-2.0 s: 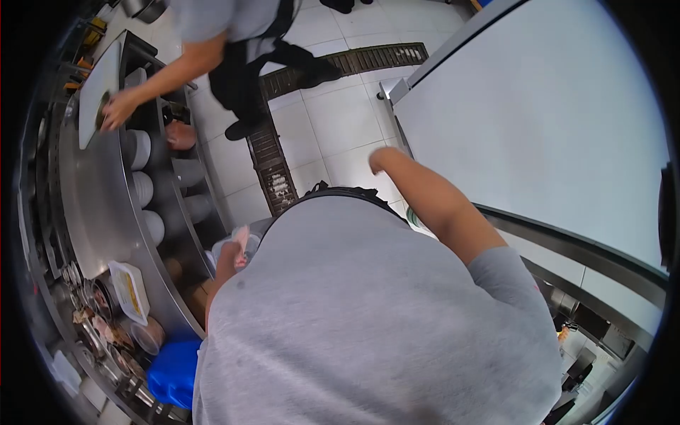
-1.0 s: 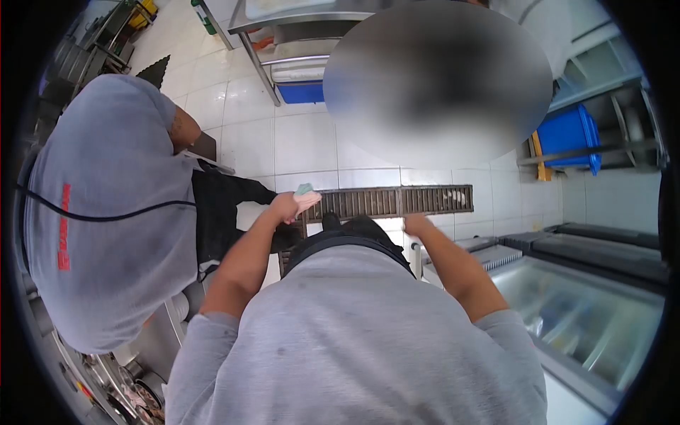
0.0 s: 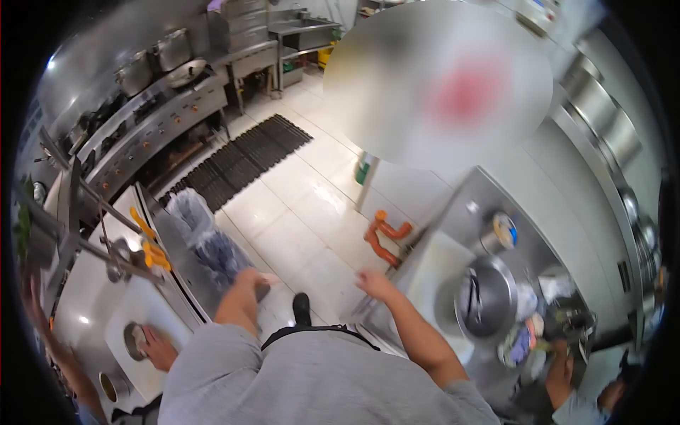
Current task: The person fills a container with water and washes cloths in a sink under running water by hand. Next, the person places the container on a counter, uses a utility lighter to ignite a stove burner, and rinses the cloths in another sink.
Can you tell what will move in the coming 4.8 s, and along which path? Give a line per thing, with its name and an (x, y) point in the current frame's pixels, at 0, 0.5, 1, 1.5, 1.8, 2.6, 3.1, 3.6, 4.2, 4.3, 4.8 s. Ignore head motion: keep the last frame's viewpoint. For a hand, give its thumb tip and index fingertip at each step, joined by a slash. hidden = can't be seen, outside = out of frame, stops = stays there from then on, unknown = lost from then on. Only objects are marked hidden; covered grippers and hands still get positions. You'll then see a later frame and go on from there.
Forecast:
pink and green cloths: (267, 280) (291, 146) (295, 80) (298, 46) (291, 57) (284, 27) (296, 18) stops
left hand: (268, 285)/(270, 279) (286, 154)/(289, 153) (252, 153)/(247, 163) (299, 51)/(298, 52) (294, 56)/(293, 60) (287, 25)/(283, 29) (298, 17)/(296, 20) stops
right hand: (357, 285)/(358, 277) (363, 241)/(364, 242) (332, 77)/(333, 78) (355, 100)/(357, 104) (348, 63)/(349, 64) (323, 22)/(323, 23) (294, 15)/(292, 15) (296, 18)/(294, 18) stops

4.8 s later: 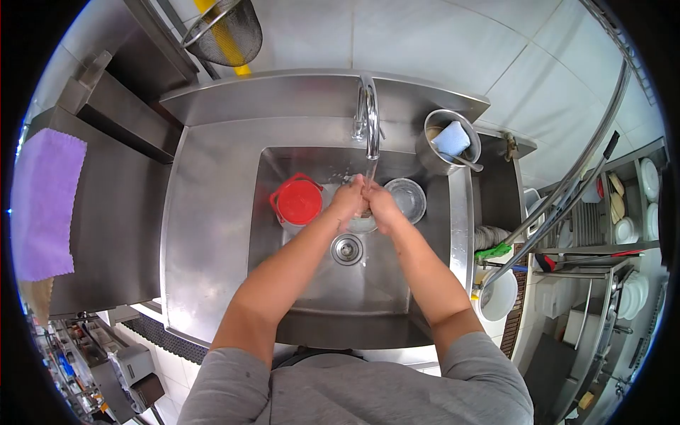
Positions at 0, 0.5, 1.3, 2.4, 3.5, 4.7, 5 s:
pink and green cloths: (363, 202) (349, 195) (336, 186) (341, 191) (357, 203) (357, 183) (355, 197)
left hand: (361, 176)/(368, 184) (349, 184)/(358, 185) (335, 180)/(349, 183) (335, 174)/(350, 180) (371, 190)/(377, 181) (353, 177)/(368, 172) (364, 185)/(365, 182)
right hand: (361, 185)/(355, 180) (342, 192)/(353, 187) (330, 192)/(342, 185) (338, 190)/(345, 185) (367, 175)/(370, 172) (377, 178)/(378, 178) (354, 171)/(361, 173)

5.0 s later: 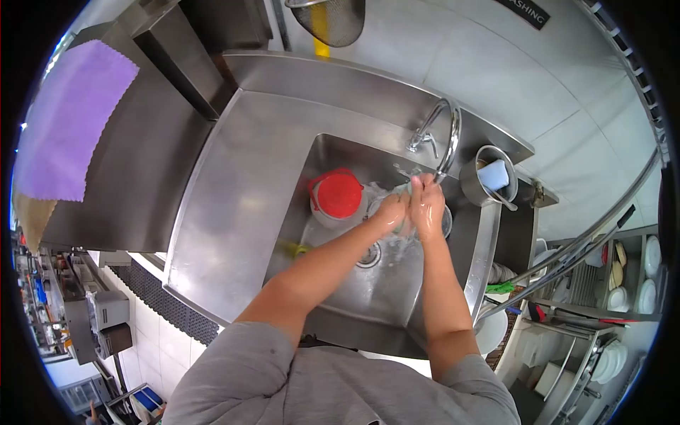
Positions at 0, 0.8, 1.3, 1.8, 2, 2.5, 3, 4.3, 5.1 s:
pink and green cloths: (406, 204) (421, 203) (414, 204) (425, 214) (431, 215) (413, 205) (413, 201) hidden hidden
left hand: (416, 196)/(415, 193) (410, 204)/(410, 194) (412, 195)/(414, 193) (418, 198)/(422, 198) (424, 196)/(425, 197) (397, 188)/(408, 191) (399, 185)/(406, 188) (354, 323)/(355, 320) (179, 378)/(180, 378)
right hand: (415, 180)/(418, 184) (427, 192)/(426, 188) (421, 186)/(417, 187) (424, 172)/(425, 166) (429, 149)/(435, 150) (447, 152)/(447, 150) (457, 134)/(449, 137) (319, 280)/(324, 278) (195, 341)/(187, 332)

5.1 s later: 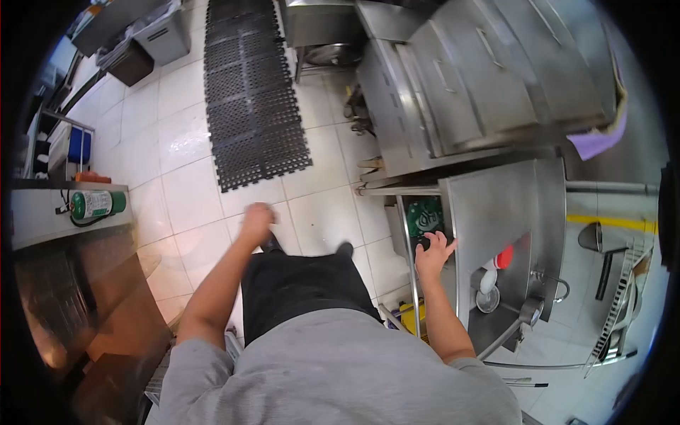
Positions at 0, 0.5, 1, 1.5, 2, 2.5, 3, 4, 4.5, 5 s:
pink and green cloths: hidden (186, 295) (163, 199) (157, 185) (150, 128) (160, 120) (138, 171) (165, 117) (183, 90) (147, 75)
left hand: (270, 224)/(272, 225) (174, 283)/(179, 282) (158, 192)/(160, 187) (158, 172)/(161, 168) (153, 116)/(158, 115) (164, 107)/(169, 107) (139, 154)/(144, 157) (131, 153)/(135, 161) (188, 73)/(191, 77) (148, 64)/(153, 64)
right hand: (423, 245)/(431, 234) (320, 181)/(326, 170) (330, 114)/(340, 101) (384, 94)/(396, 89) (380, 90)/(402, 83) (376, 92)/(401, 84) (375, 95)/(402, 84) (374, 90)/(401, 80) (381, 84)/(396, 77) outside

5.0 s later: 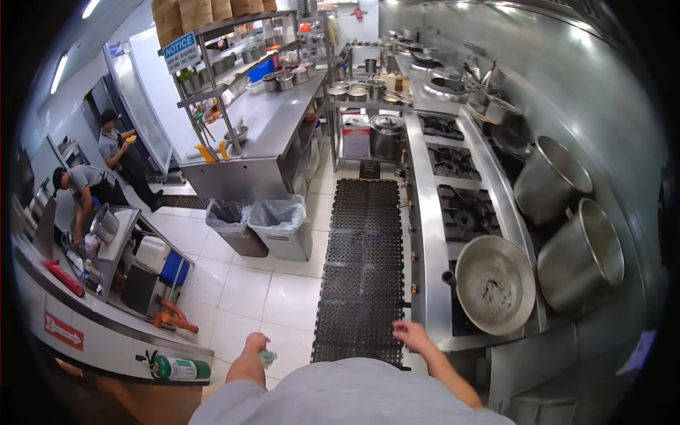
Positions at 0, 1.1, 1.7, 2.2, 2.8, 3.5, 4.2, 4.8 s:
pink and green cloths: (266, 357) (291, 129) (282, 92) (311, 126) (377, 165) (356, 238) (396, 364) outside
red and yellow utility lighter: hidden (271, 46) (271, 46) (269, 44) (273, 90) (233, 217) outside outside
left hand: (267, 343)/(273, 343) (287, 126)/(290, 126) (279, 92)/(280, 91) (305, 128)/(304, 130) (372, 173)/(372, 174) (350, 252)/(351, 256) (410, 378)/(410, 382) outside/(440, 421)
right hand: (394, 335)/(396, 326) (356, 120)/(357, 122) (283, 47)/(284, 44) (268, 48)/(268, 46) (291, 90)/(280, 92) (250, 206)/(240, 213) (352, 423)/outside outside

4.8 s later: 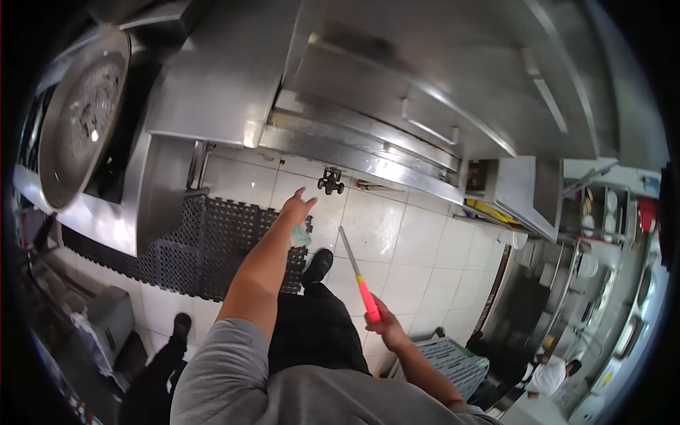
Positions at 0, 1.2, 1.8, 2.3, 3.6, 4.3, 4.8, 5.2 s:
pink and green cloths: (301, 234) (308, 203) (311, 214) (293, 248) (280, 249) (281, 246) (308, 208) (303, 207)
red and yellow utility lighter: (365, 294) (349, 229) (377, 213) (359, 191) (350, 173) (356, 204) (359, 223) (352, 246)
left hand: (315, 201)/(302, 191) (328, 175)/(322, 187) (316, 187)/(314, 202) (301, 226)/(298, 236) (282, 227)/(282, 237) (283, 225)/(283, 233) (314, 192)/(313, 180) (321, 177)/(314, 191)
right hand: (368, 328)/(369, 295) (345, 251)/(353, 232) (367, 233)/(371, 216) (348, 198)/(352, 185) (343, 164)/(335, 165) (345, 214)/(352, 203) (352, 236)/(358, 223) (347, 254)/(355, 242)

